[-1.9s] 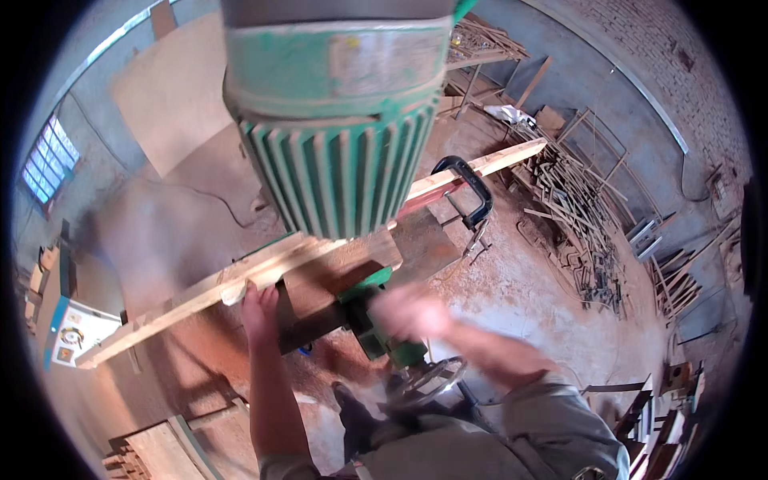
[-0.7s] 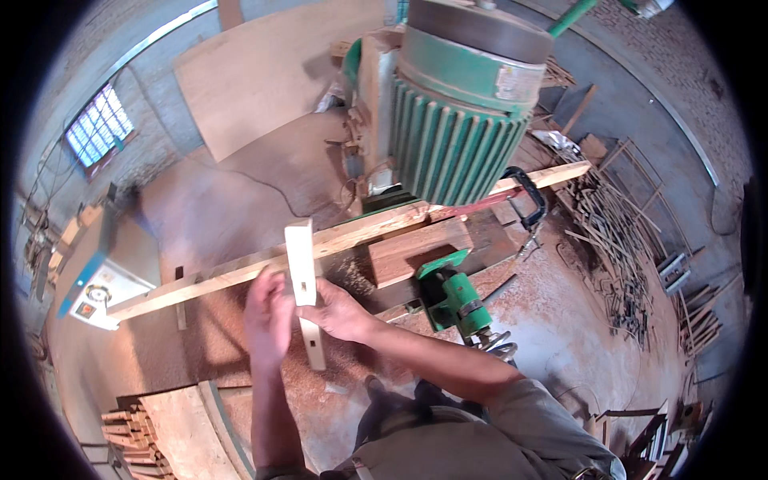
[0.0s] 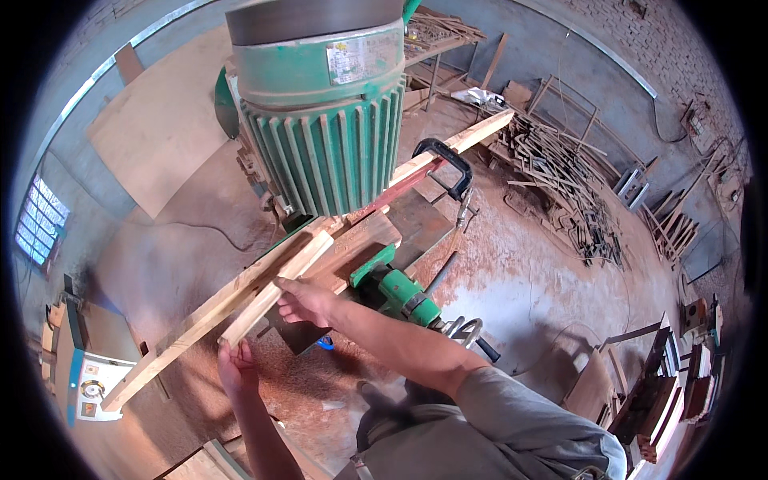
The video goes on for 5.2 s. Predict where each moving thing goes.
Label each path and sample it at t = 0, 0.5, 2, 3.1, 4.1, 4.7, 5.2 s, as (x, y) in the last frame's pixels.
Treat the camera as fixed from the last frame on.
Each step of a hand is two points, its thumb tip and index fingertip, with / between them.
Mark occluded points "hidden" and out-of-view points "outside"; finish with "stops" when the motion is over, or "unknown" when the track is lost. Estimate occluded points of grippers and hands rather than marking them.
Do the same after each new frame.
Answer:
short pale wooden rail with mortises: (276, 288) (279, 274) (298, 265) stops
long green feed lever with white grip: (412, 10) hidden hidden hidden (559, 78) (550, 155) (523, 197)
left hand: (221, 343)/(227, 335) (222, 311)/(226, 309) (253, 304)/(253, 297) (246, 297)/(251, 295) stops
right hand: (278, 281)/(279, 292) (398, 319)/(381, 312) (334, 354)/(341, 354) unknown

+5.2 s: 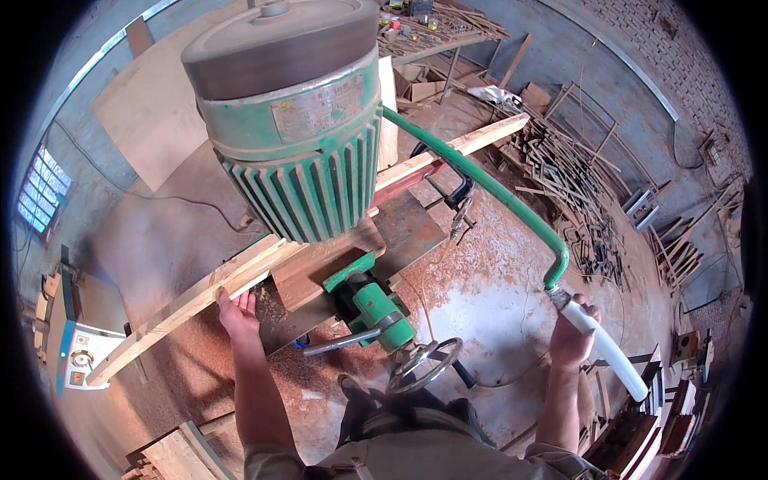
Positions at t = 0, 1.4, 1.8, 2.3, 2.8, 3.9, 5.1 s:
short pale wooden rail with mortises: (277, 259) (275, 261) (229, 299) (427, 396) (574, 477) hidden hidden
long green feed lever with white grip: (526, 214) outside stops
left hand: (221, 288)/(230, 285) (220, 290)/(229, 286) (186, 342)/(192, 337) (316, 413)/(330, 397) outside (406, 462)/(408, 446) outside
right hand: (594, 331)/(589, 310) (476, 266)/(469, 269) (511, 349)/(503, 353) (413, 431)/(410, 399) (571, 479)/(566, 477) outside outside

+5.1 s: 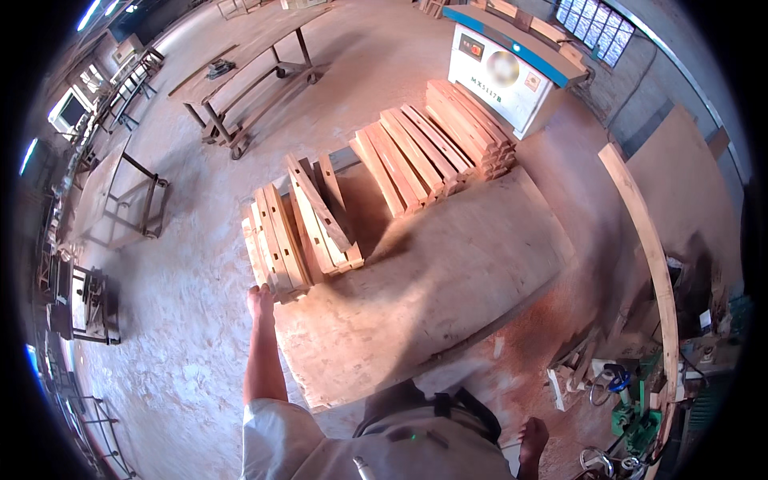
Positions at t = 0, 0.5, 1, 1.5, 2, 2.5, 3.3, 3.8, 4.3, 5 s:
short pale wooden rail with mortises: (263, 245) (263, 241) (269, 234) (286, 235) (577, 366) (623, 422) (612, 334) (589, 348) (613, 349) (635, 334)
metal air blow gun with hose: (635, 462) (635, 462) (635, 462) (635, 462) (635, 462) (635, 462) (635, 462) (637, 471) (659, 460) (633, 466)
left hand: (264, 287)/(257, 285) (273, 278)/(267, 275) (274, 254)/(275, 259) (291, 267)/(299, 262) (571, 376)/(579, 369) (640, 365)/(641, 369) (631, 320)/(627, 314) (610, 350)/(600, 347) (638, 351)/(633, 345) (656, 327)/(652, 327)
right hand: (531, 420)/(528, 422) (526, 420)/(522, 422) (521, 421)/(518, 423) (522, 411)/(519, 411) (567, 418)/(568, 407) (616, 465)/(615, 460) (625, 476)/(623, 478) (638, 468)/(637, 466) (660, 455)/(652, 460) (628, 469)/(631, 465)

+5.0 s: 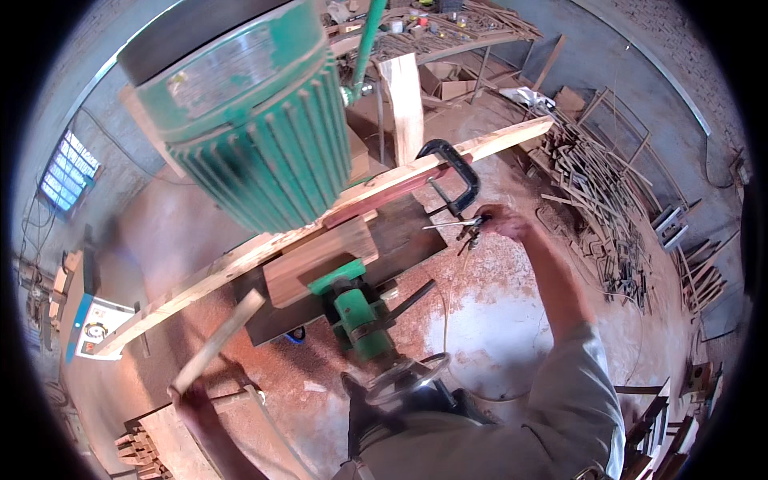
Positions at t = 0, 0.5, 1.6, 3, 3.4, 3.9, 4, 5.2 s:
short pale wooden rail with mortises: (218, 341) (256, 262) (271, 259) (273, 258) stops
long green feed lever with white grip: (373, 24) (373, 24) hidden hidden (577, 3) (586, 73) (584, 74) (523, 226)
metal vise locking lever: (410, 300) (410, 300) (389, 309) (323, 343) stops
left hand: (170, 389)/(178, 380) (196, 293)/(202, 285) (221, 282)/(229, 280) stops
right hand: (481, 231)/(475, 222) (504, 233)/(503, 222) (402, 264)/(388, 273) unknown

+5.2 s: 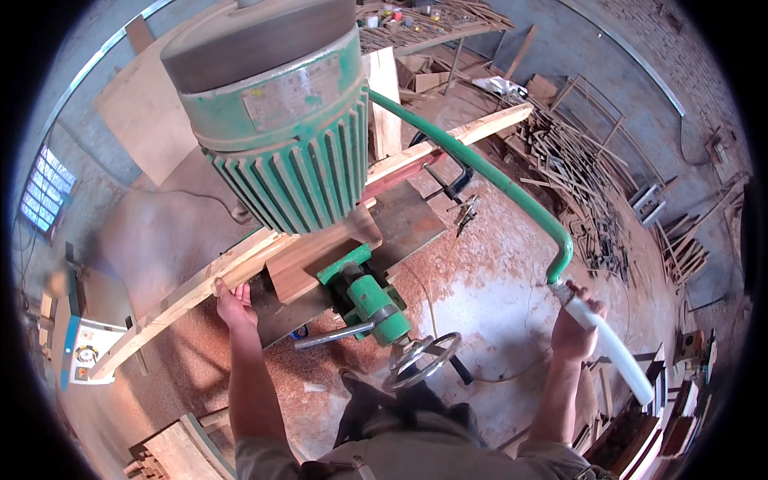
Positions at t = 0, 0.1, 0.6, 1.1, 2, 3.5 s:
short pale wooden rail with mortises: (272, 252) (273, 249) (269, 257) (272, 256) (226, 335) (261, 257)
long green feed lever with white grip: (524, 202) (540, 186) outside stops
metal vise locking lever: (331, 336) (331, 336) (331, 336) (423, 288) (417, 286) (417, 286)
left hand: (216, 281)/(225, 279) (218, 276)/(228, 274) (229, 281)/(235, 278) (236, 279)/(242, 276) (196, 361)/(175, 337) (201, 287)/(199, 285)
right hand: (594, 330)/(592, 308) (623, 319)/(618, 300) (492, 12)/(474, 5) (446, 224)/(438, 244) (216, 356)/(212, 341) (473, 276)/(465, 273)

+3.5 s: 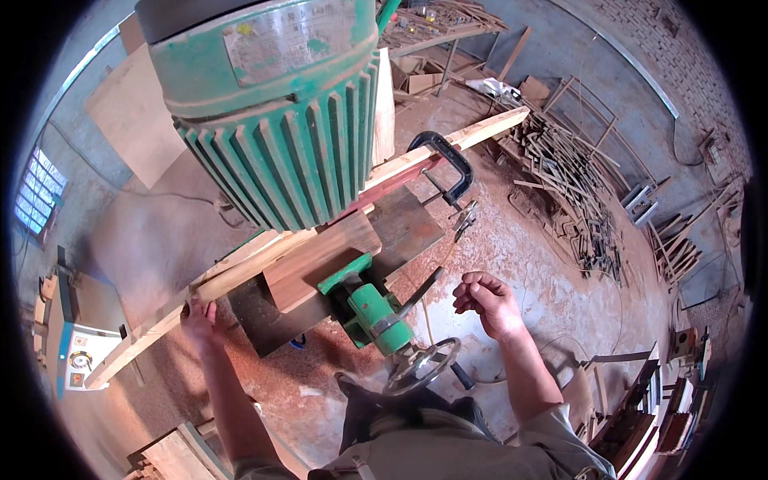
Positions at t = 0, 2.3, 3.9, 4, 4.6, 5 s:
short pale wooden rail with mortises: (256, 264) (263, 262) (264, 260) (264, 259) (267, 257) (270, 255)
long green feed lever with white grip: (389, 12) outside (549, 191) (537, 199) (581, 56) outside
left hand: (195, 296)/(192, 293) (213, 291)/(216, 290) (211, 290)/(213, 294) (209, 290)/(214, 294) (218, 289)/(226, 285) (223, 287)/(229, 283)

